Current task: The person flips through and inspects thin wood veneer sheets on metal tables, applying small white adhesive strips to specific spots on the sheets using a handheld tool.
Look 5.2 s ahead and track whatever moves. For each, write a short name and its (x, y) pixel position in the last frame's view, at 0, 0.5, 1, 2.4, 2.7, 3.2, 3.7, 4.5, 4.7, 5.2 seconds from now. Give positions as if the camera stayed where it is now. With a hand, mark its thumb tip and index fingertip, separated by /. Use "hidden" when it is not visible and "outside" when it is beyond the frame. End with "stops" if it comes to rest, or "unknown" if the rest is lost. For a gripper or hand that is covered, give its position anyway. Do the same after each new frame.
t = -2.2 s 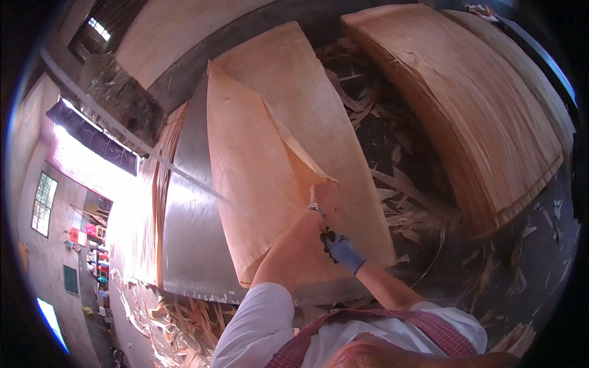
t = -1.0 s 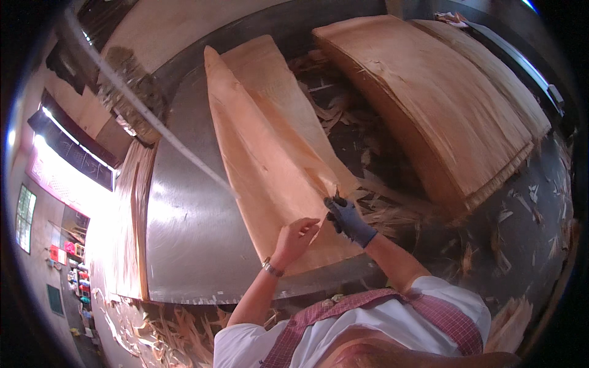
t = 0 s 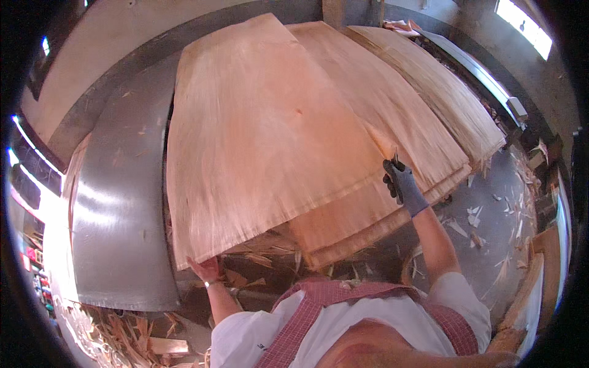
large smooth wood veneer sheet: (262, 129) (352, 98) (381, 100) (356, 125) (360, 158) (347, 173) (357, 167) (373, 135) (375, 122) (343, 126)
long thin bamboo stick: hidden hidden hidden hidden hidden hidden hidden (440, 189) (452, 184) (475, 170)
small dark cutting tool: (396, 159) (451, 131) (461, 149) hidden (434, 178) (432, 187) (432, 184) (445, 196) (451, 185) (462, 159)
left hand: (186, 256)/(194, 244) (253, 205)/(256, 201) (314, 210)/(314, 206) (298, 229)/(297, 227) (301, 235)/(305, 238) (304, 247)/(306, 250) (300, 246)/(303, 251) (391, 211)/(384, 191) stops
right hand: (386, 162)/(388, 169) (444, 130)/(445, 138) (458, 150)/(457, 155) (434, 181)/(434, 177) (431, 178)/(431, 176) (428, 189)/(428, 186) (429, 183)/(430, 181) (441, 195)/(444, 195) (457, 195)/(459, 196) (485, 185)/(486, 186)

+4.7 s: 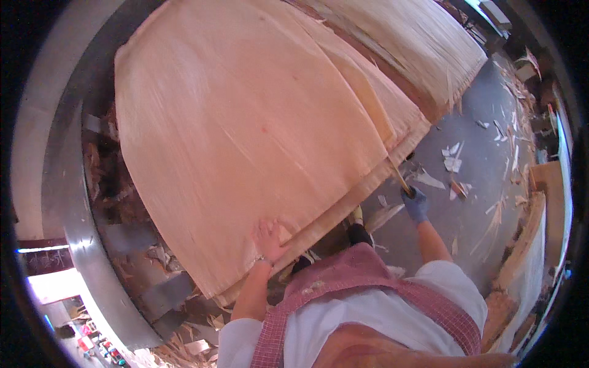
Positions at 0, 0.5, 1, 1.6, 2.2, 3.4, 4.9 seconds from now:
large smooth wood veneer sheet: (244, 120) (241, 104) (241, 104) (241, 104) (241, 104) (241, 104) hidden
long thin bamboo stick: (396, 172) (440, 133) (347, 9) (291, 10) (120, 137) (91, 308) (109, 325)
small dark cutting tool: (392, 177) (412, 127) (427, 82) (356, 67) (176, 150) (119, 317) hidden
left hand: (290, 247)/(275, 220) (286, 248)/(273, 217) (293, 248)/(271, 226) (289, 233)/(271, 219) (259, 322)/(242, 318) outside (138, 362)/(139, 361)
right hand: (403, 192)/(408, 190) (456, 158)/(460, 158) (421, 82)/(425, 85) (350, 71)/(359, 73) (171, 158)/(181, 165) (119, 318)/(124, 319) (137, 353)/(140, 352)

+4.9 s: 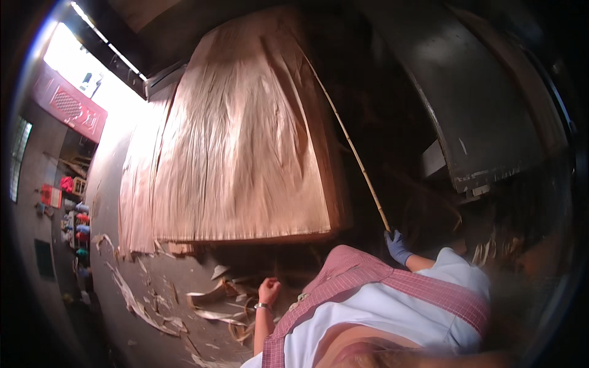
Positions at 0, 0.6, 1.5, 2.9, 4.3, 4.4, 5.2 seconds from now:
wrinkled wood veneer sheet: (244, 138) (244, 138) (232, 151) (207, 158) (212, 150) (211, 150) (218, 150)
long thin bamboo stick: (345, 133) (285, 127) (215, 140) hidden hidden hidden hidden
small dark cutting tool: hidden (315, 200) (308, 170) (221, 235) stops
left hand: (278, 283)/(276, 280) (250, 239)/(250, 235) (223, 227)/(223, 234) (219, 242)/(221, 244) (192, 247)/(196, 248) (191, 246)/(195, 247) (204, 216)/(203, 217)
right hand: (384, 231)/(389, 232) (306, 199)/(314, 203) (307, 175)/(314, 168) (212, 235)/(224, 234) (214, 227)/(222, 232) (213, 227)/(221, 231) (213, 231)/(219, 226)

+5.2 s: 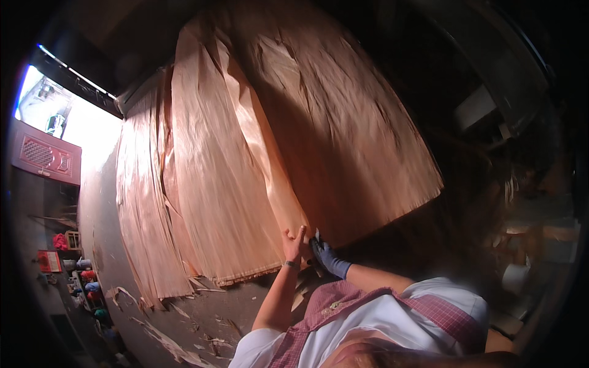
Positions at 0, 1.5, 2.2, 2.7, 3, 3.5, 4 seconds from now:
wrinkled wood veneer sheet: (262, 143) (216, 174) (207, 180) (193, 192) (195, 183) (233, 160) (392, 109)
small dark cutting tool: (318, 238) (279, 213) (224, 212) (180, 233) (234, 268) (316, 250) (452, 220)
left hand: (297, 230)/(288, 231) (227, 256)/(228, 259) (229, 264)/(226, 258) (239, 282)/(242, 284) (234, 283)/(240, 282) (250, 292)/(258, 288) (362, 261)/(363, 257)
right hand: (309, 244)/(311, 235) (273, 217)/(282, 212) (219, 223)/(223, 207) (180, 239)/(184, 229) (223, 271)/(238, 261) (309, 253)/(318, 252) (448, 222)/(452, 221)

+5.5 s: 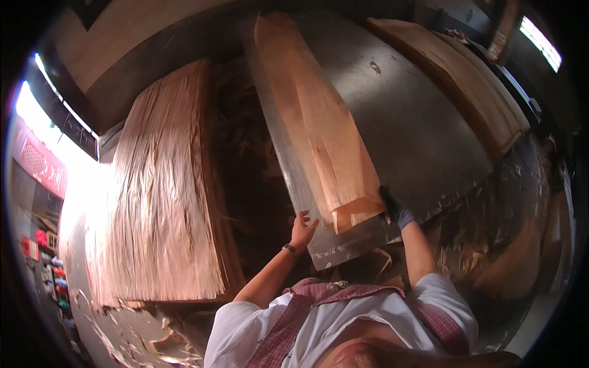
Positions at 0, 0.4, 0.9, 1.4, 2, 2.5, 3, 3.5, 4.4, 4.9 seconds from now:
wrinkled wood veneer sheet: (318, 120) (320, 127) (316, 120) (352, 123) (350, 126) (356, 138) (350, 148) (336, 137) (357, 129) (363, 131)
long thin bamboo stick: hidden hidden (383, 226) (395, 219) (430, 208) hidden hidden hidden (445, 212) (450, 213)
left hand: (319, 221)/(310, 214) (335, 196)/(317, 198) (357, 177)/(349, 170) (412, 165)/(398, 156) (328, 206)/(313, 212) (351, 220)/(358, 225) (347, 222)/(350, 226) (335, 235)/(336, 238) (365, 213)/(359, 200) (359, 215)/(352, 201)
right hand: (382, 201)/(382, 196) (378, 239)/(385, 230) (391, 240)/(393, 242) (405, 243)/(402, 246) (431, 216)/(436, 212) (431, 181)/(435, 181) (432, 199)/(437, 193) (423, 203)/(427, 201) (450, 233)/(453, 232) (461, 238)/(462, 237)

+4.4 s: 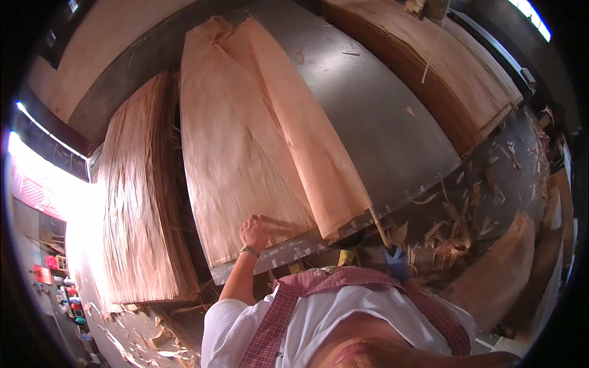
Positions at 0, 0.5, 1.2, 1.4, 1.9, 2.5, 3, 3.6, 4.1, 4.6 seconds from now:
wrinkled wood veneer sheet: (262, 138) (270, 138) (286, 127) (277, 131) (308, 120) stops
long thin bamboo stick: (377, 224) (387, 223) (420, 195) (412, 199) (383, 99) (415, 96) (389, 109) (389, 99) (335, 105) (287, 88)
small dark cutting tool: hidden hidden hidden hidden hidden hidden hidden hidden (391, 161) (348, 158)
left hand: (264, 231)/(259, 218) (261, 232)/(255, 218) (266, 229)/(258, 218) (265, 224)/(257, 215) (304, 218)/(281, 200) (298, 224)/(275, 205) (300, 221)/(277, 203) (303, 220)/(281, 202) stops
right hand: (382, 250)/(389, 248) (399, 255)/(404, 252) (415, 214)/(417, 216) (418, 214)/(424, 210) (428, 188)/(432, 183) (448, 186)/(451, 187) (435, 191)/(439, 190) (435, 182)/(439, 181) (387, 163)/(394, 166) (339, 157)/(345, 166)

